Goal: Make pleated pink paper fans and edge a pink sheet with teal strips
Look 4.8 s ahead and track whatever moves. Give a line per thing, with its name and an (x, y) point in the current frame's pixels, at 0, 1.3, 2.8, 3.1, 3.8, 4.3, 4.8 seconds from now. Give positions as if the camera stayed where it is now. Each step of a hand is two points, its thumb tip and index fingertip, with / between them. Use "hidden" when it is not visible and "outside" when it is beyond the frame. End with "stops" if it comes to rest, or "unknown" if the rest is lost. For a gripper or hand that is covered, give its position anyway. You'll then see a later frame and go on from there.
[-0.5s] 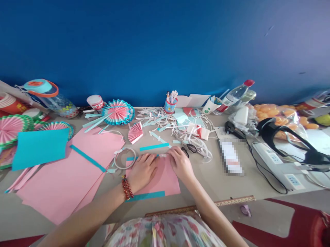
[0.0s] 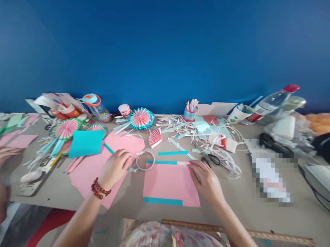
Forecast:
white tape roll: (145, 161) (154, 151) (166, 141) (165, 141) (170, 144) (167, 144) (170, 145)
left hand: (131, 160)/(135, 160) (148, 155)/(150, 152) (170, 145)/(169, 146) (170, 152)/(171, 150) (173, 156)/(176, 157) (171, 154)/(172, 156) (169, 155)/(173, 155)
right hand: (191, 169)/(186, 168) (164, 167)/(162, 154) (179, 140)/(176, 139) (195, 130)/(193, 129) (181, 151)/(181, 151) (184, 153)/(185, 153) (182, 155)/(183, 158)

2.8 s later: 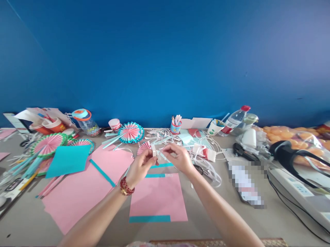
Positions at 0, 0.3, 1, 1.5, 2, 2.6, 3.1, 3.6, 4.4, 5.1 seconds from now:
white tape roll: (154, 153) (153, 153) (157, 156) (155, 156) (157, 157) (129, 155) (122, 176) stops
left hand: (157, 157)/(157, 158) (157, 163)/(158, 162) (160, 167)/(162, 168) (158, 166)/(159, 167) (156, 167)/(160, 166) (130, 162)/(135, 160) (148, 204)/(154, 190) (164, 220)/(171, 218) (165, 221)/(171, 217) (165, 222)/(177, 218)
right hand: (166, 152)/(162, 150) (180, 142)/(178, 141) (167, 161)/(167, 161) (169, 163)/(170, 163) (167, 166)/(168, 168) (207, 168)/(208, 169) (184, 205)/(186, 211) (183, 214)/(184, 221) stops

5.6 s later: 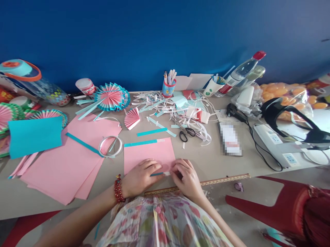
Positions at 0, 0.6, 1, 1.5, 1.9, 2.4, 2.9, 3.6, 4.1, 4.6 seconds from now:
pink sheet with teal edges: (150, 156) (150, 156) (150, 156) (150, 156) (150, 156) (151, 161) (148, 164) (153, 169) stops
left hand: (160, 179)/(168, 174) (158, 179)/(169, 174) (157, 179)/(169, 175) (157, 179)/(167, 176) (157, 179)/(164, 175) (150, 168)/(157, 162) (153, 141)/(154, 140) (155, 143)/(155, 144) (146, 140)/(145, 140) (114, 153)/(116, 153)
right hand: (174, 171)/(174, 175) (174, 171)/(174, 173) (173, 171)/(177, 172) (180, 169)/(176, 162) (176, 165)/(171, 159) (168, 141)/(163, 136) (165, 140)/(159, 140) (165, 140)/(160, 135) (166, 141)/(162, 141) (168, 137)/(164, 138)

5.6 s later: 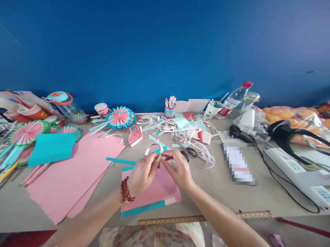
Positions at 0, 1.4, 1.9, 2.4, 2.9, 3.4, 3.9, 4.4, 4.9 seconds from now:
white tape roll: (154, 152) (154, 154) (156, 157) (147, 152) stops
left hand: (157, 163)/(161, 159) (155, 163)/(158, 163) (150, 158)/(152, 162) (152, 159)/(154, 155) (163, 175)/(167, 169) (163, 174)/(166, 169) (163, 175)/(166, 169) (165, 176)/(168, 168) (165, 177)/(169, 166)
right hand: (163, 160)/(162, 157) (163, 163)/(162, 165) (165, 166)/(162, 168) (171, 155)/(173, 158) (171, 157)/(170, 160) (171, 157)/(170, 160) (171, 157)/(170, 160) (172, 155)/(170, 159) (171, 155)/(170, 155)

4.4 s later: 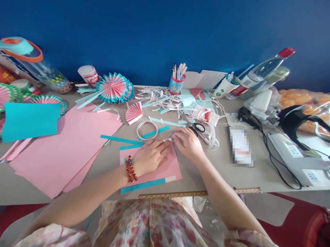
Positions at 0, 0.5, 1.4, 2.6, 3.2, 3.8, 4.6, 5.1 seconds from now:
white tape roll: (147, 130) (147, 130) (155, 127) (157, 135) (161, 137) (146, 127) stops
left hand: (167, 156)/(170, 148) (166, 158)/(171, 147) (155, 138)/(156, 139) (158, 144)/(164, 143) (160, 146)/(165, 147) (149, 133)/(151, 130) (174, 180)/(181, 176) (174, 180)/(182, 176)
right hand: (176, 135)/(172, 140) (174, 136)/(173, 135) (168, 143)/(165, 137) (166, 144)/(167, 146) (166, 147)/(166, 149) (179, 138)/(180, 138) (184, 169)/(186, 174) (186, 169)/(186, 175)

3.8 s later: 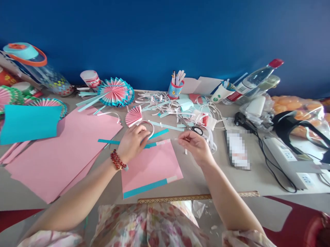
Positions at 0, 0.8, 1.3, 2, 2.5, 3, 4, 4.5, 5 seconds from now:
left hand: (149, 136)/(151, 133) (173, 183)/(181, 179) (173, 183)/(181, 179) (173, 183)/(181, 178) (171, 183)/(181, 179) (170, 183)/(180, 179) (160, 160)/(160, 142) (158, 144)/(157, 147) (156, 146)/(156, 151)
right hand: (178, 141)/(180, 141) (184, 172)/(185, 177) (185, 172)/(185, 178) (186, 172)/(186, 178) (187, 173)/(186, 178) (194, 179)/(184, 172) (171, 146)/(167, 140) (166, 142)/(168, 143) (167, 144)/(166, 146)

